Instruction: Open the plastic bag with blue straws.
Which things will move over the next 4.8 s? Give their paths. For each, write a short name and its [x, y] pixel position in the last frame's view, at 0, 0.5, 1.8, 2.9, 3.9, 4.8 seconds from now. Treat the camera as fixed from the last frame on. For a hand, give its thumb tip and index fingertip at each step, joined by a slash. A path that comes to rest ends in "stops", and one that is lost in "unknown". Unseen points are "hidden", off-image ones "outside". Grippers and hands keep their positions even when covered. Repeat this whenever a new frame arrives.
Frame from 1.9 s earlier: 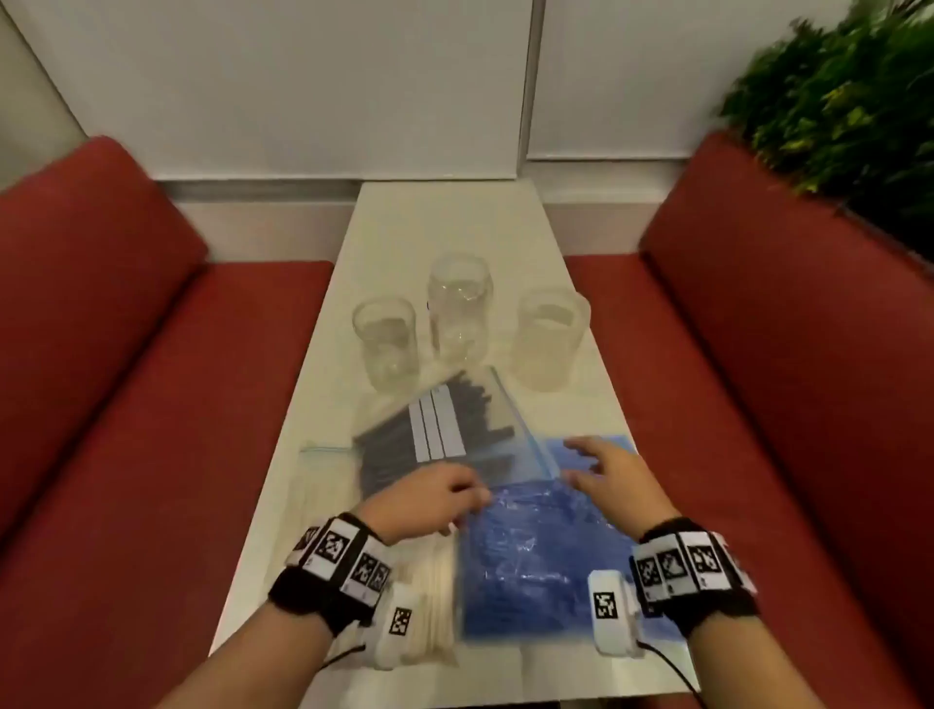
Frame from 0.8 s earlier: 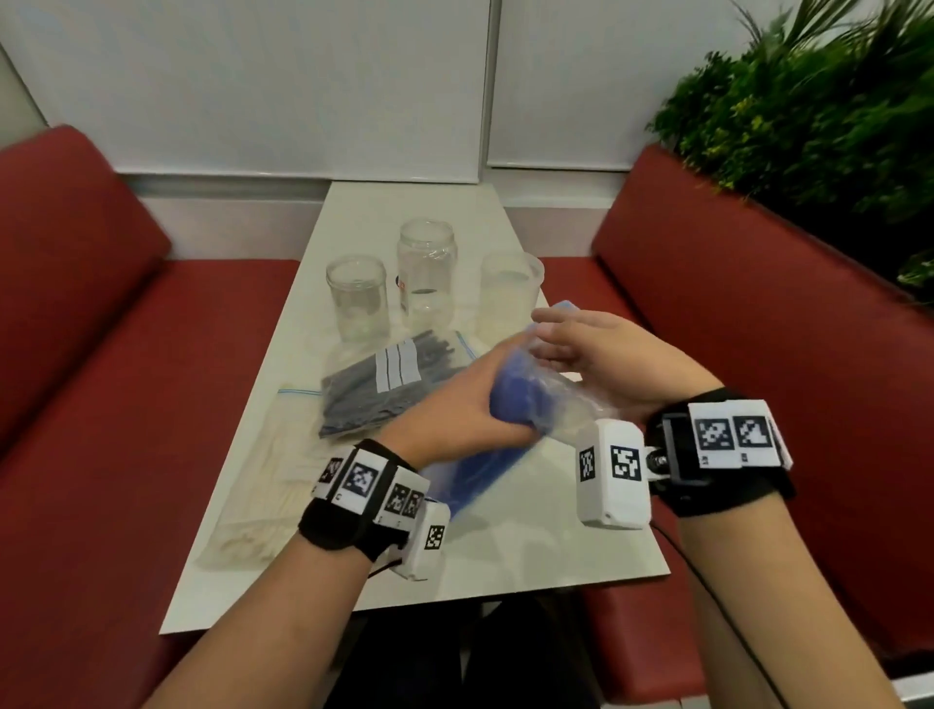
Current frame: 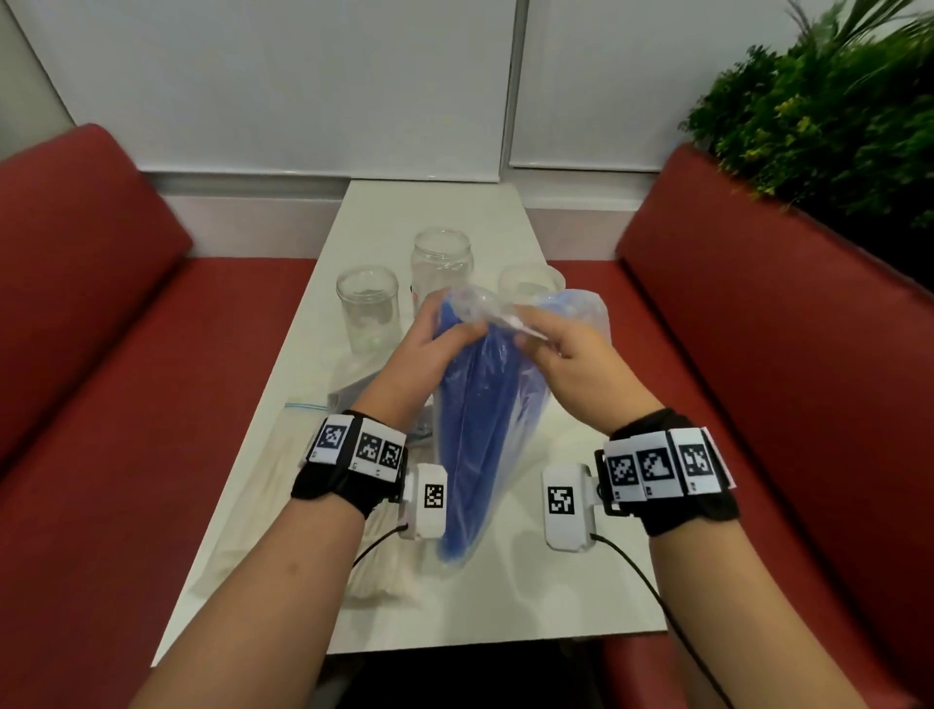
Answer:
clear plastic bag of blue straws: [489, 409] [480, 413] [476, 456] [497, 437] [471, 452] [426, 471]
left hand: [480, 325]/[475, 294] [431, 315]/[453, 300] [477, 339]/[492, 342] [461, 320]/[442, 303] [403, 266]/[403, 258] [383, 262]/[392, 269]
right hand: [520, 340]/[495, 302] [536, 315]/[531, 305] [505, 352]/[489, 354] [620, 392]/[600, 380] [521, 281]/[519, 249] [411, 272]/[415, 276]

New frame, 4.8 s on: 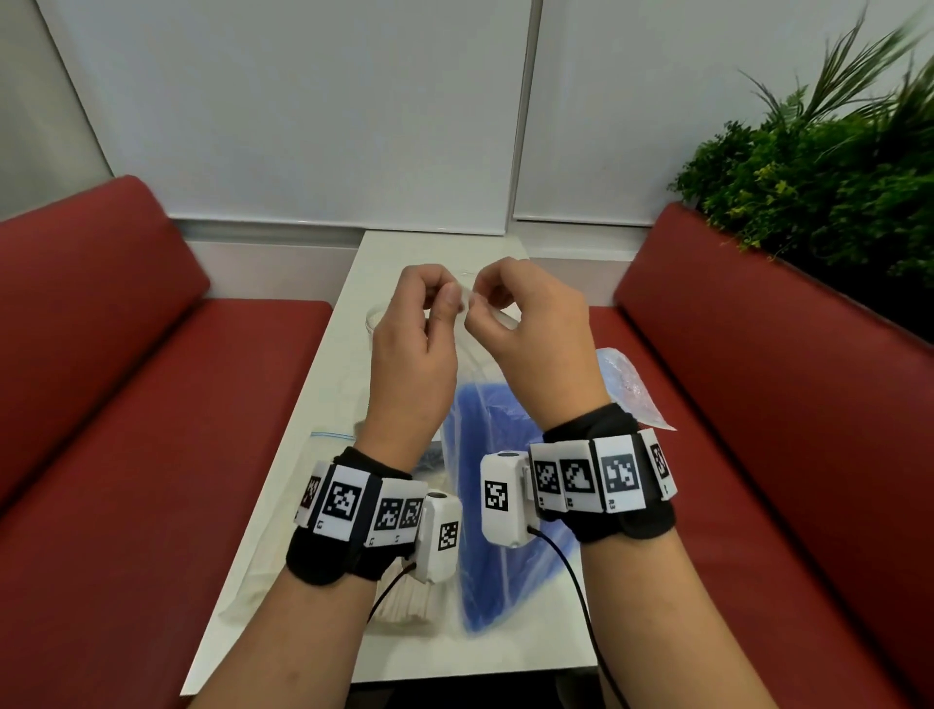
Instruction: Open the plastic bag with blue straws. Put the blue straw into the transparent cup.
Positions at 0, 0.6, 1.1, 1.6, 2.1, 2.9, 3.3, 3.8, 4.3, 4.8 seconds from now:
clear plastic bag of blue straws: [499, 460] [502, 454] [496, 457] [523, 458] [548, 474] [579, 455] [592, 433] [572, 446] [545, 449] [518, 466]
left hand: [448, 287]/[455, 293] [368, 282]/[382, 286] [342, 289]/[352, 290] [390, 279]/[387, 239] [523, 293]/[532, 349] [560, 331]/[581, 326] [500, 304]/[499, 290] [524, 390]/[532, 421] [515, 402]/[537, 390] [480, 350]/[514, 387]
right hand: [473, 296]/[475, 299] [594, 329]/[591, 329] [645, 328]/[640, 326] [685, 315]/[675, 301] [672, 315]/[657, 305] [635, 319]/[614, 324] [668, 320]/[690, 309] [617, 327]/[609, 335] [616, 377]/[578, 378] [547, 385]/[525, 398]

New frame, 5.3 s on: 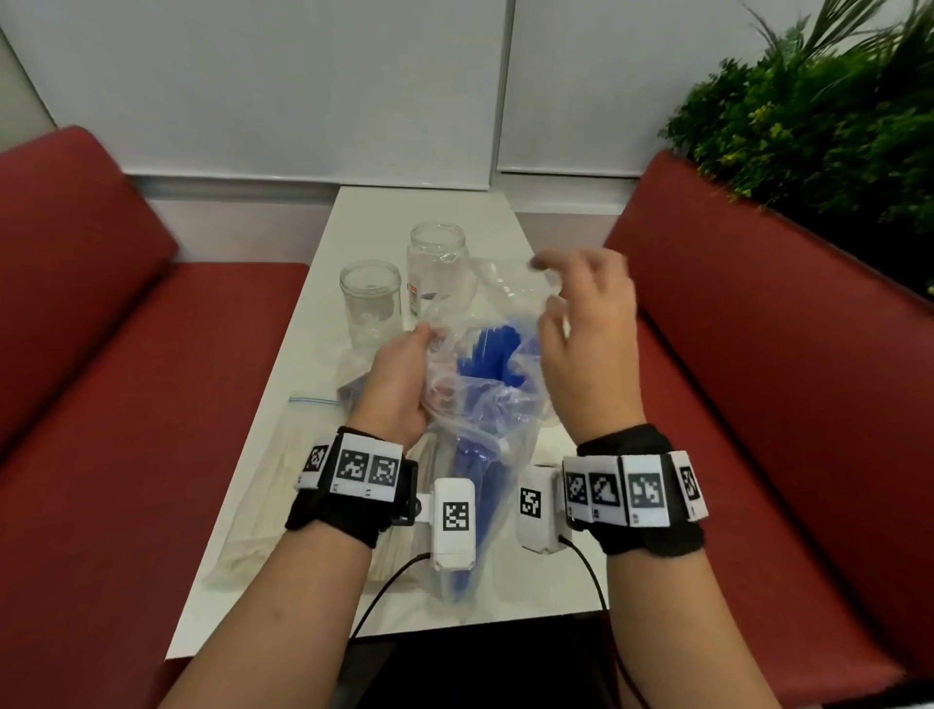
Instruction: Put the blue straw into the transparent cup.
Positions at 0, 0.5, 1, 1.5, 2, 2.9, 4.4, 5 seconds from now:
clear plastic bag of blue straws: [485, 417] [480, 424] [475, 438] [486, 441] [489, 441] [503, 456] [513, 412] [505, 411]
left hand: [434, 328]/[455, 334] [438, 337]/[438, 332] [492, 336]/[492, 329] [476, 318]/[482, 345] [479, 332]/[478, 336] [497, 352]/[505, 369] [462, 316]/[475, 337] [458, 319]/[463, 335]
right hand: [550, 305]/[537, 266] [540, 323]/[542, 313] [524, 332]/[519, 331] [506, 326]/[503, 335] [540, 359]/[521, 357] [530, 367]/[526, 386] [568, 362]/[558, 380] [571, 376]/[540, 361]

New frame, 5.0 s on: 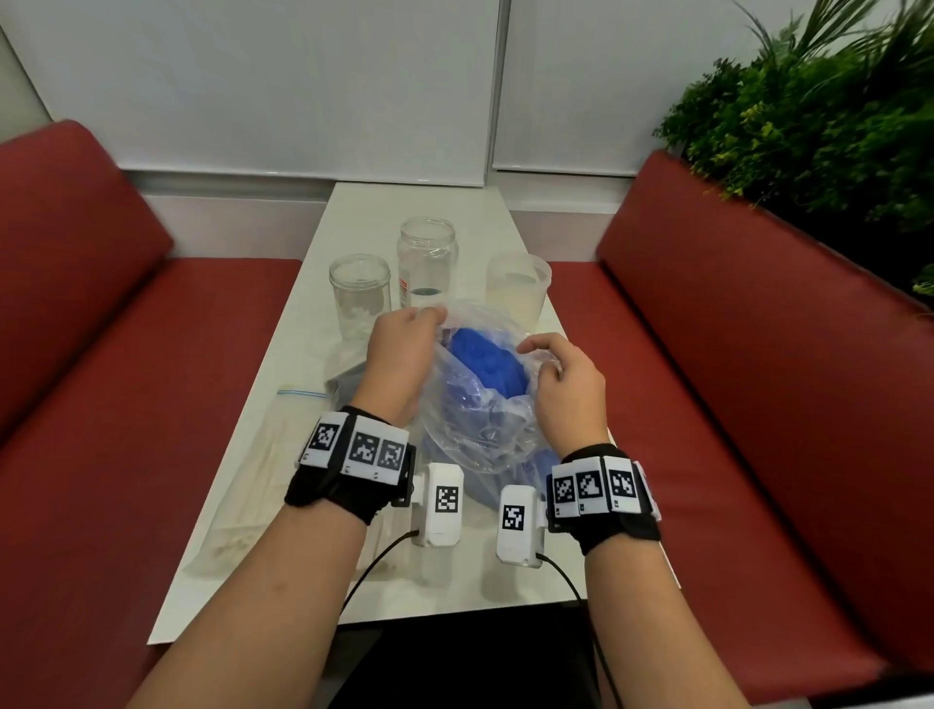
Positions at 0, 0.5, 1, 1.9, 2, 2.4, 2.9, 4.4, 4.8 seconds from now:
clear plastic bag of blue straws: [486, 402] [485, 406] [483, 409] [492, 411] [494, 412] [493, 415] [517, 397] [513, 422] [505, 422]
left hand: [439, 310]/[445, 326] [449, 323]/[466, 339] [475, 332]/[494, 356] [474, 338]/[488, 348] [475, 350]/[482, 353] [465, 365]/[471, 370] [468, 341]/[462, 398] [467, 375]/[488, 381] [450, 390]/[455, 372]
right hand: [552, 368]/[520, 352] [518, 341]/[515, 338] [535, 345]/[528, 352] [537, 348]/[520, 349] [544, 350]/[528, 348] [557, 354]/[546, 348] [602, 367]/[592, 360] [562, 406]/[549, 370] [564, 377]/[553, 360]

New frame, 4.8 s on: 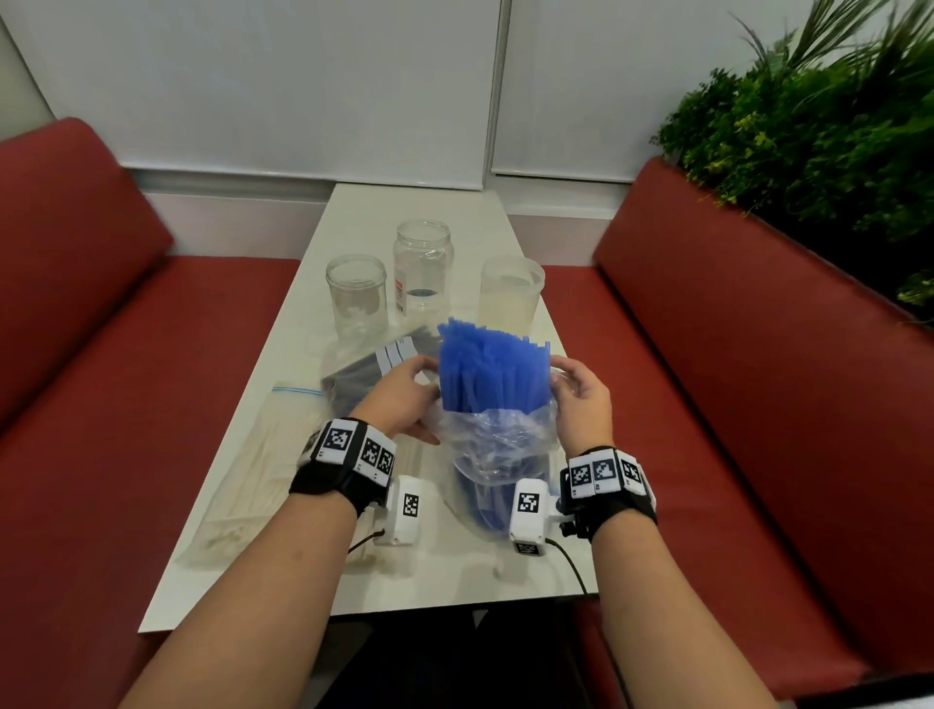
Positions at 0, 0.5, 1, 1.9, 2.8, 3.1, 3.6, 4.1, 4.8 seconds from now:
clear plastic bag of blue straws: [495, 421] [496, 408] [465, 368] [471, 371] [461, 349] [460, 353] [469, 357] [469, 356] [487, 362]
bunch of blue straws: hidden hidden hidden hidden hidden [486, 290] [505, 217] [505, 202] [556, 32]
left hand: [441, 388]/[447, 371] [439, 375]/[448, 349] [430, 370]/[436, 340] [419, 344]/[436, 327] [416, 340]/[430, 325] [415, 333]/[430, 322] [418, 334]/[433, 317] [420, 332]/[434, 318] [430, 323]/[439, 319]
right hand: [553, 377]/[543, 361] [555, 350]/[545, 339] [504, 312]/[496, 304] [499, 349]/[500, 330] [480, 310]/[480, 287] [490, 332]/[486, 328] [478, 259]/[481, 251] [477, 244]/[480, 241] [523, 86]/[534, 86]

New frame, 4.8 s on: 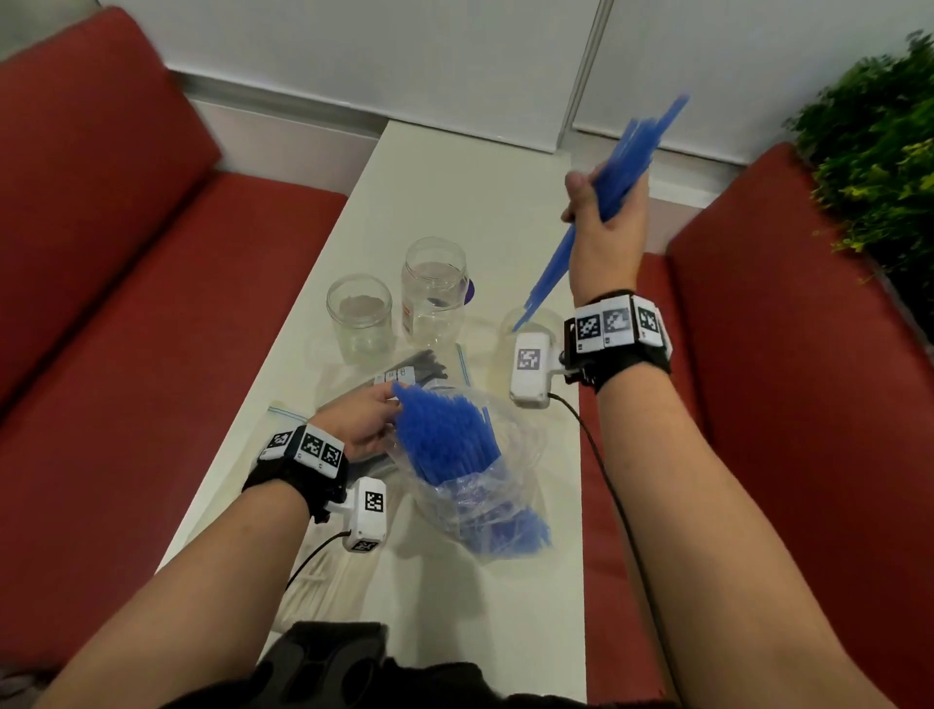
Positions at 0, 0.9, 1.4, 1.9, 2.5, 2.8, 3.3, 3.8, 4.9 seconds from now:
clear plastic bag of blue straws: [467, 468] [464, 463] [459, 465] [450, 473] [450, 470] [450, 461] [449, 465] [444, 468] [458, 473]
bunch of blue straws: [601, 202] [569, 250] [517, 338] stops
bunch of blue straws: hidden hidden hidden hidden hidden [474, 403] [485, 413] [501, 386] [562, 278]
left hand: [416, 414]/[430, 402] [411, 412]/[424, 407] [406, 417]/[417, 411] [404, 421]/[412, 418] [415, 418]/[430, 415] [409, 424]/[429, 411] [415, 419]/[424, 416] [419, 424]/[425, 421] [412, 414]/[417, 413]
right hand: [572, 180]/[589, 180] [549, 226]/[566, 225] [529, 281]/[519, 269] [527, 347]/[514, 333] [479, 462]/[482, 441] [465, 419]/[475, 397] [467, 417]/[470, 413] [461, 367]/[485, 372] [552, 230]/[568, 249]

